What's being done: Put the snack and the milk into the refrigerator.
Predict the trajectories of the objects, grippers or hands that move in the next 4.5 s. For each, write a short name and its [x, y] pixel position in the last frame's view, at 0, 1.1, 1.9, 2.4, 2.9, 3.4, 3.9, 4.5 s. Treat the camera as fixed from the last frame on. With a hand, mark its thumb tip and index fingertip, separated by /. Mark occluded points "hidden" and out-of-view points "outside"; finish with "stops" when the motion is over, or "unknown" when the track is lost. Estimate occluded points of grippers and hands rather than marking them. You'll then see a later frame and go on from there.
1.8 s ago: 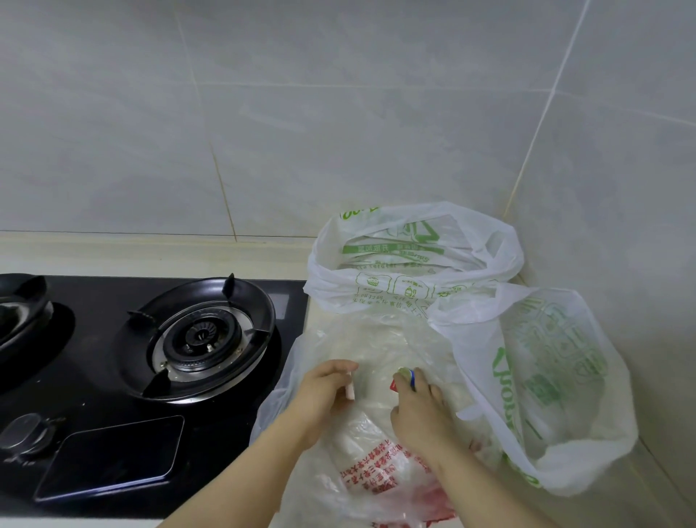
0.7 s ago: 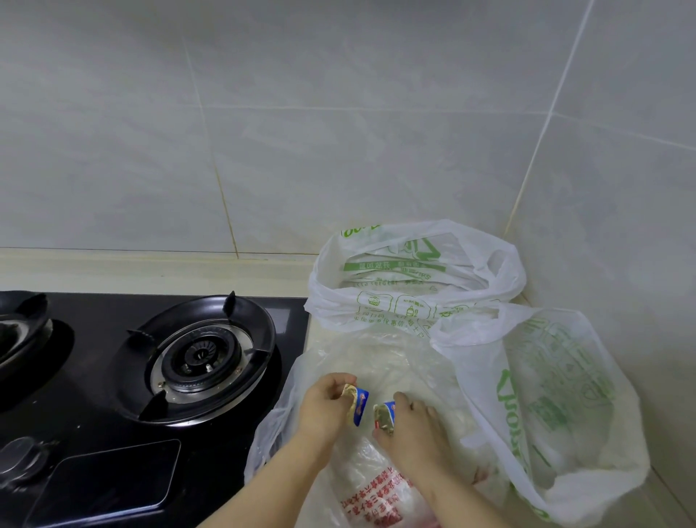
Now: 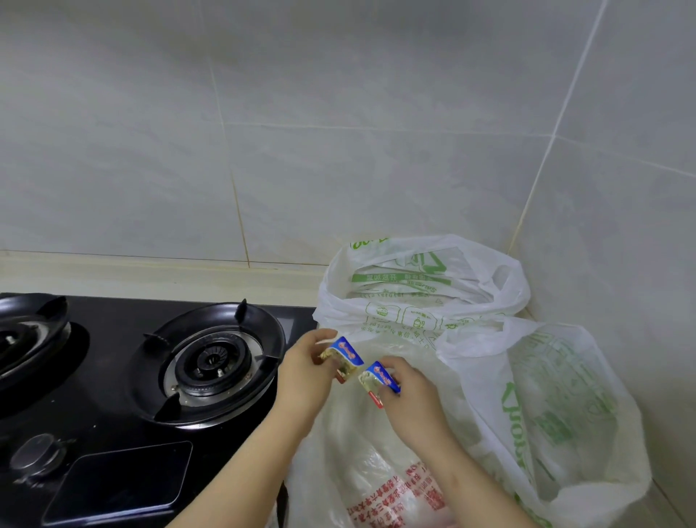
small blue and gold snack packet: [378, 382] outside hidden hidden hidden hidden hidden hidden
right hand: [381, 381]/[371, 364] outside unknown

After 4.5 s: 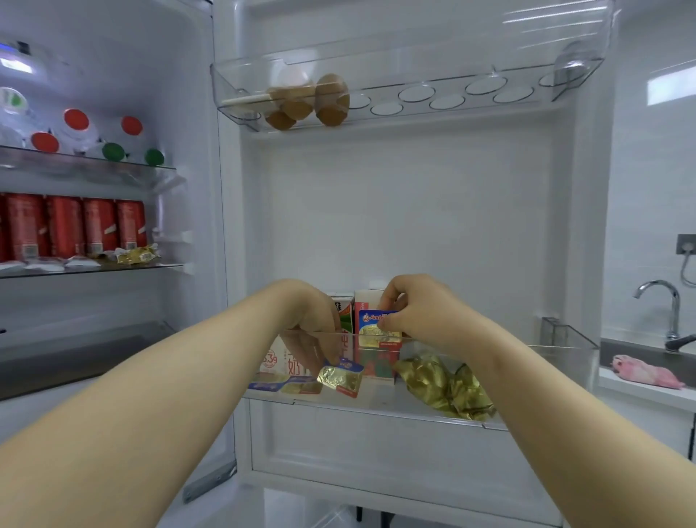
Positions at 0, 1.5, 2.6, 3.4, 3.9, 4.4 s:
small blue and gold snack packet: [340, 377] [337, 388] stops
small blue and gold snack packet: [378, 329] [358, 353] [375, 382] [376, 383] [381, 397] [381, 397]
left hand: [330, 361]/[335, 357] [333, 325]/[331, 337] [335, 319]/[334, 339] [346, 327]/[343, 376] [347, 330]/[340, 356] [350, 332]/[339, 351]
right hand: [377, 320]/[380, 310] [360, 342]/[363, 338] [379, 366]/[375, 362] [392, 367]/[374, 363] [376, 362]/[379, 366] [372, 361]/[371, 376]

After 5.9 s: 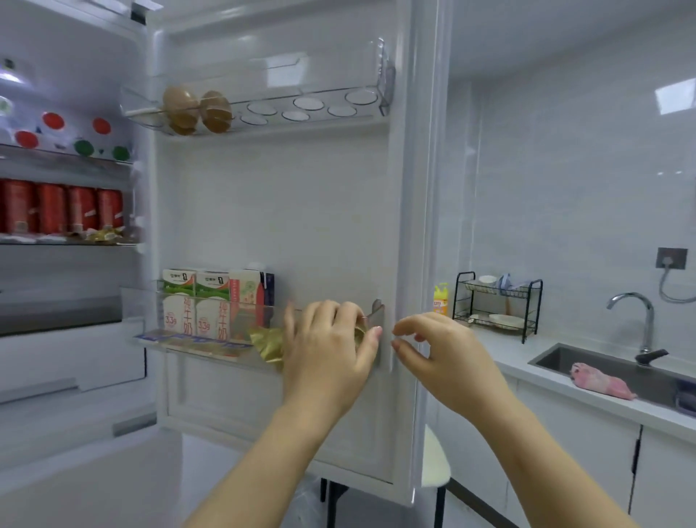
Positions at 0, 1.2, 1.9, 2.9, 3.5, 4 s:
white refrigerator door: [288, 223] [260, 242] [84, 241] outside [21, 209] [49, 217]
left hand: [373, 326]/[358, 335] [211, 369]/[192, 374] outside outside outside outside
right hand: [393, 334]/[388, 325] [309, 363]/[351, 296] [69, 429]/[5, 341] outside outside outside

